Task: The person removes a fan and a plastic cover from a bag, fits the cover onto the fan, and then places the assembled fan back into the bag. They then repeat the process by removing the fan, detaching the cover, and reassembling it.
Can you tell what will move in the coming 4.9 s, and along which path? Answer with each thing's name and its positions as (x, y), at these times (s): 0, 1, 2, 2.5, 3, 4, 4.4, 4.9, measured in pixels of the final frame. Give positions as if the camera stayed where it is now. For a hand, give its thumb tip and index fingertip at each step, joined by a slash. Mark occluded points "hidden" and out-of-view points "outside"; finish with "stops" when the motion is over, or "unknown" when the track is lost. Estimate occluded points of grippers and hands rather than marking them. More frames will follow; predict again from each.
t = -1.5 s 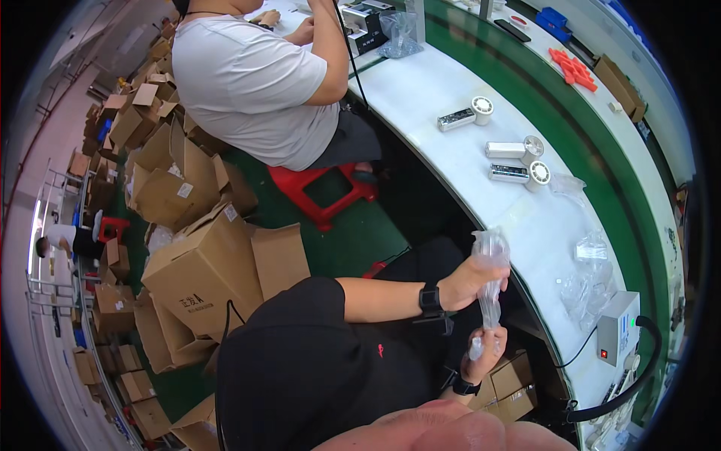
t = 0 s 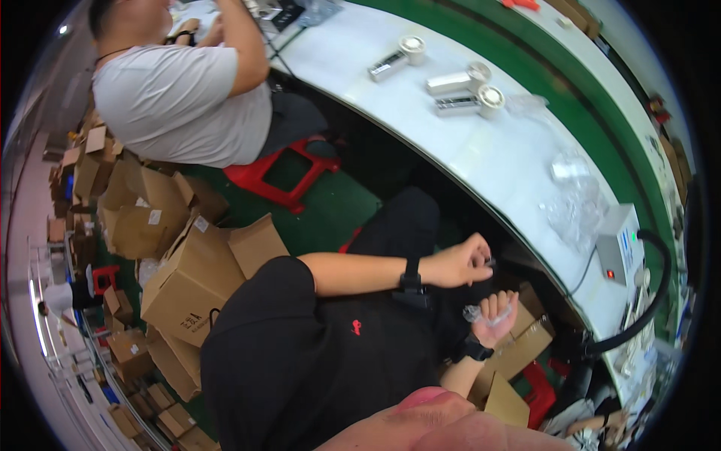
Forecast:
white handheld fan: hidden hidden (591, 379) (508, 368) (500, 377) (488, 329) (490, 308) (493, 308)
clear plastic fan cover: (488, 263) (516, 352) (512, 342) (486, 334) (477, 319) (481, 307) (486, 299) (495, 285)
small clear plastic bag: (484, 316) (590, 380) (564, 389) (482, 388) (482, 402) (512, 365) (496, 351) (494, 360)
left hand: (487, 273)/(487, 258) (510, 371)/(522, 358) (510, 355)/(517, 345) (499, 341)/(502, 338) (500, 303)/(509, 319) (453, 317)/(486, 304) (473, 307)/(500, 291) (479, 256)/(490, 285)
right hand: (518, 295)/(511, 302) (606, 376)/(603, 375) (573, 381)/(586, 390) (490, 381)/(509, 380) (477, 386)/(505, 385) (482, 360)/(516, 333) (520, 329)/(503, 308) (528, 345)/(499, 313)

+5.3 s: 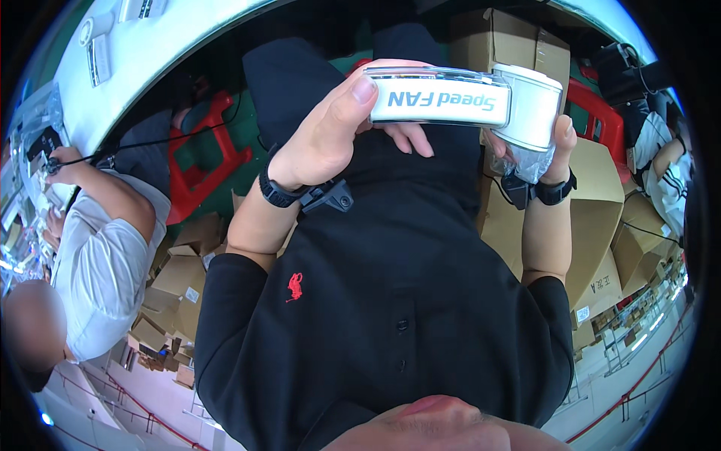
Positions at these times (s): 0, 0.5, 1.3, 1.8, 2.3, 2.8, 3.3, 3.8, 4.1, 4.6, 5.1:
white handheld fan: (466, 101) (462, 100) (450, 94) (447, 107) (430, 123) (437, 189) (435, 189) (421, 211) (430, 203) (429, 205) (418, 204)
clear plastic fan cover: (436, 77) (427, 75) (412, 76) (418, 123) (420, 172) (419, 211) (411, 204) (400, 197) (412, 196) (414, 200) hidden
small clear plastic bag: (524, 163) (520, 163) (504, 156) (518, 150) (493, 149) (495, 204) (483, 217) (467, 163) (481, 221) (467, 205) (466, 166)
left hand: (362, 70)/(426, 72) (360, 80)/(420, 69) (334, 63)/(411, 65) (392, 119)/(398, 51) (401, 134)/(409, 103) (425, 199)/(423, 192) (422, 204)/(418, 182) (424, 211)/(416, 226) (432, 215)/(419, 215) (436, 219)/(415, 211) (408, 245)/(396, 213)
right hand: (574, 125)/(485, 86) (565, 130)/(486, 86) (544, 131)/(487, 60) (552, 112)/(474, 45) (488, 120)/(449, 85) (473, 130)/(442, 157) (483, 143)/(446, 156) (467, 143)/(430, 153) (450, 145)/(432, 170) (456, 160)/(436, 175) (457, 179)/(424, 162)

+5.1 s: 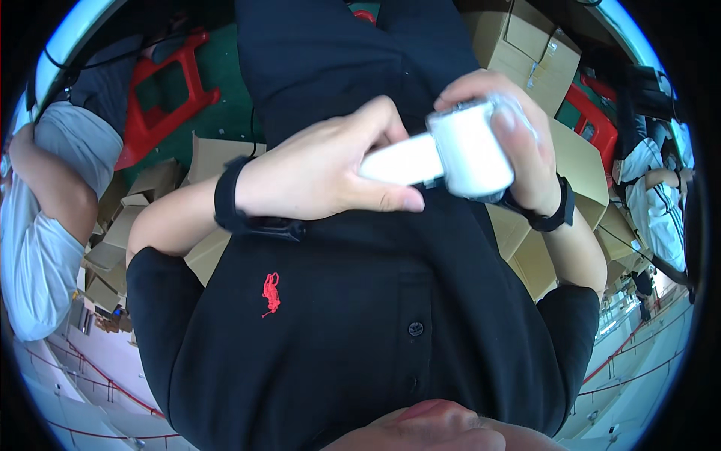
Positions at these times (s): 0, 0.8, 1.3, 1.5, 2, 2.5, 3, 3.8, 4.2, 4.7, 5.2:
white handheld fan: (437, 157) (431, 133) (419, 125) (429, 106) (445, 129) (442, 126) (426, 121) (423, 87) (422, 88) (413, 118) (420, 135)
clear plastic fan cover: hidden hidden hidden (406, 96) (404, 104) (402, 112) (400, 119) (394, 87) (396, 89) (390, 112) (399, 130)
small clear plastic bag: (513, 122) (494, 97) (482, 83) (474, 79) (461, 73) (468, 75) (451, 75) (460, 124) (462, 124) (459, 149) (459, 175)
left hand: (416, 205)/(397, 165) (422, 159)/(405, 128) (423, 135)/(414, 136) (426, 132)/(404, 103) (443, 142)/(410, 150) (446, 137)/(415, 140) (415, 150)/(411, 114) (414, 115)/(407, 97) (416, 118)/(410, 96) (420, 127)/(409, 122) (417, 156)/(406, 143)
right hand: (505, 134)/(453, 107) (476, 76)/(429, 98) (485, 63)/(435, 66) (444, 33)/(425, 60) (464, 70)/(448, 88) (474, 64)/(461, 78) (446, 52)/(437, 64) (453, 38)/(436, 52) (456, 38)/(436, 50) (452, 59)/(423, 69) (455, 81)/(428, 97)

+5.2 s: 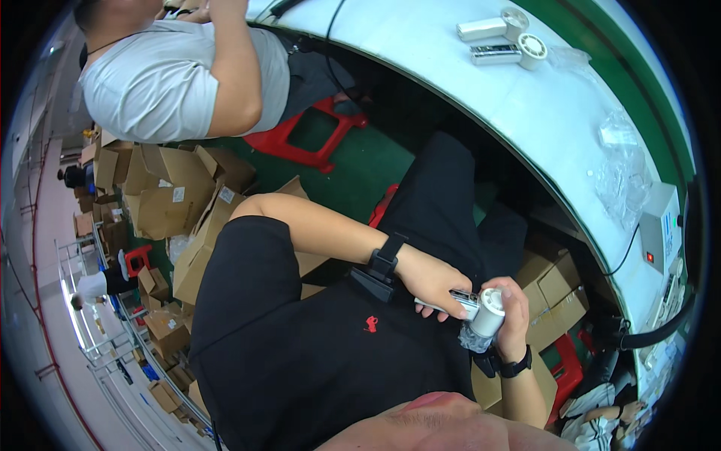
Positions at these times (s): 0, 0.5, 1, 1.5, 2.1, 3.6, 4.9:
white handheld fan: (470, 307) (470, 295) (463, 298) (471, 302) (468, 309) (482, 268) (485, 282)
clear plastic fan cover: (462, 298) (459, 282) (455, 287) (457, 292) (460, 298) hidden (460, 288)
small clear plastic bag: (475, 338) (474, 330) (463, 327) (469, 326) (475, 331) (484, 304) (494, 324)
left hand: (466, 314)/(457, 308) (463, 302)/(458, 292) (465, 307)/(452, 302) (464, 311)/(459, 294) (464, 313)/(448, 307) (472, 278)/(477, 269) (486, 294)/(479, 277)
right hand: (506, 289)/(485, 290) (503, 271)/(480, 275) (497, 278)/(477, 278) (500, 282)/(484, 283) (502, 288)/(482, 290) (509, 246)/(497, 254) (522, 261)/(498, 260)

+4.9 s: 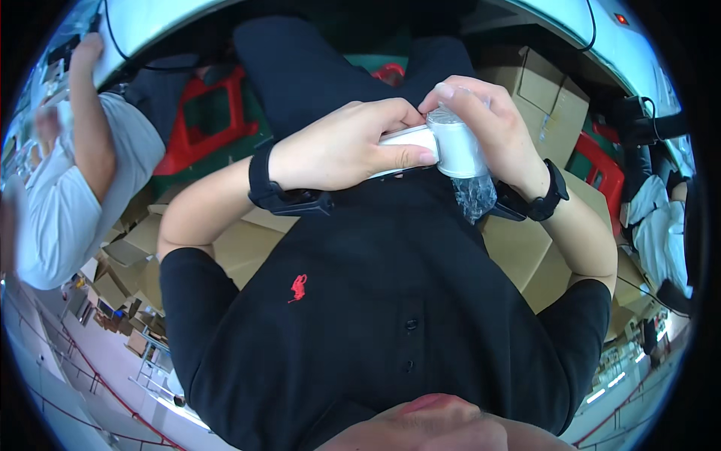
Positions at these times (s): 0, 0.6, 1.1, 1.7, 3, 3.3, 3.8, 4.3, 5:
white handheld fan: (428, 145) (439, 220) (438, 200) (433, 202) (438, 205) (437, 215) (436, 199) (415, 155) outside
small clear plastic bag: (473, 192) (465, 196) (459, 181) (494, 181) (485, 213) (481, 224) (473, 215) (463, 137) (473, 172)
left hand: (434, 162)/(421, 141) (441, 239)/(412, 221) (435, 212)/(417, 190) (429, 212)/(419, 217) (432, 214)/(407, 205) (427, 232)/(405, 228) (426, 212)/(398, 206) (399, 176)/(413, 139) outside
right hand: (457, 92)/(428, 108) (471, 178)/(441, 200) (472, 157)/(443, 168) (497, 129)/(466, 152) (463, 147)/(441, 170) (459, 165)/(433, 185) (467, 149)/(435, 163) (454, 116)/(451, 128) (491, 125)/(486, 130)

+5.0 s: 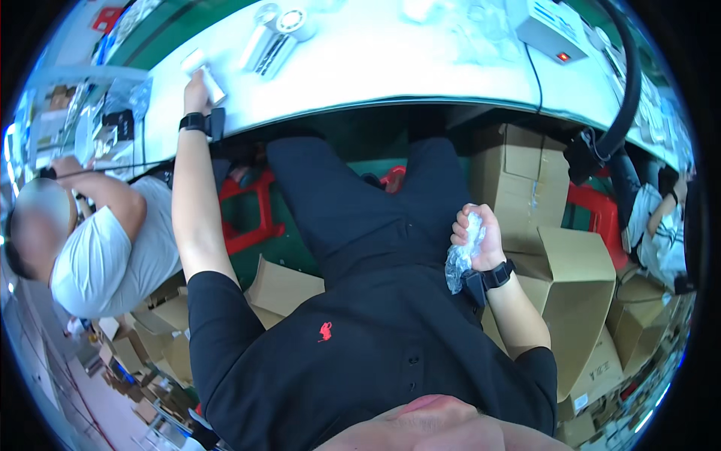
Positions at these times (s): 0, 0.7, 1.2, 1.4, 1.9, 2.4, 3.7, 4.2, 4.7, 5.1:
small clear plastic bag: (464, 250) (449, 196) (453, 189) (454, 196) (486, 199) (483, 226) (463, 192) (473, 172) (488, 177) hidden
clear plastic fan cover: hidden hidden hidden hidden hidden (454, 39) (410, 220) (407, 212) (417, 207) (413, 198)
small clear plastic bag: hidden hidden hidden hidden hidden (456, 39) (428, 212) (432, 208) (494, 178) hidden
left hand: (199, 69)/(210, 71) (456, 208)/(467, 190) (457, 184)/(458, 173) (465, 202)/(466, 184) (484, 176)/(496, 160) (447, 49)/(462, 34) (418, 217)/(417, 221) (413, 212)/(414, 216) (430, 216)/(425, 192) (423, 217)/(418, 190)
right hand: (473, 207)/(469, 213) (460, 155)/(451, 156) (461, 164)/(450, 163) (468, 162)/(456, 163) (493, 171)/(490, 186) (504, 191)/(500, 213) (448, 177)/(447, 183) (454, 174)/(459, 163) (500, 182)/(491, 170) (543, 135)/(535, 122)

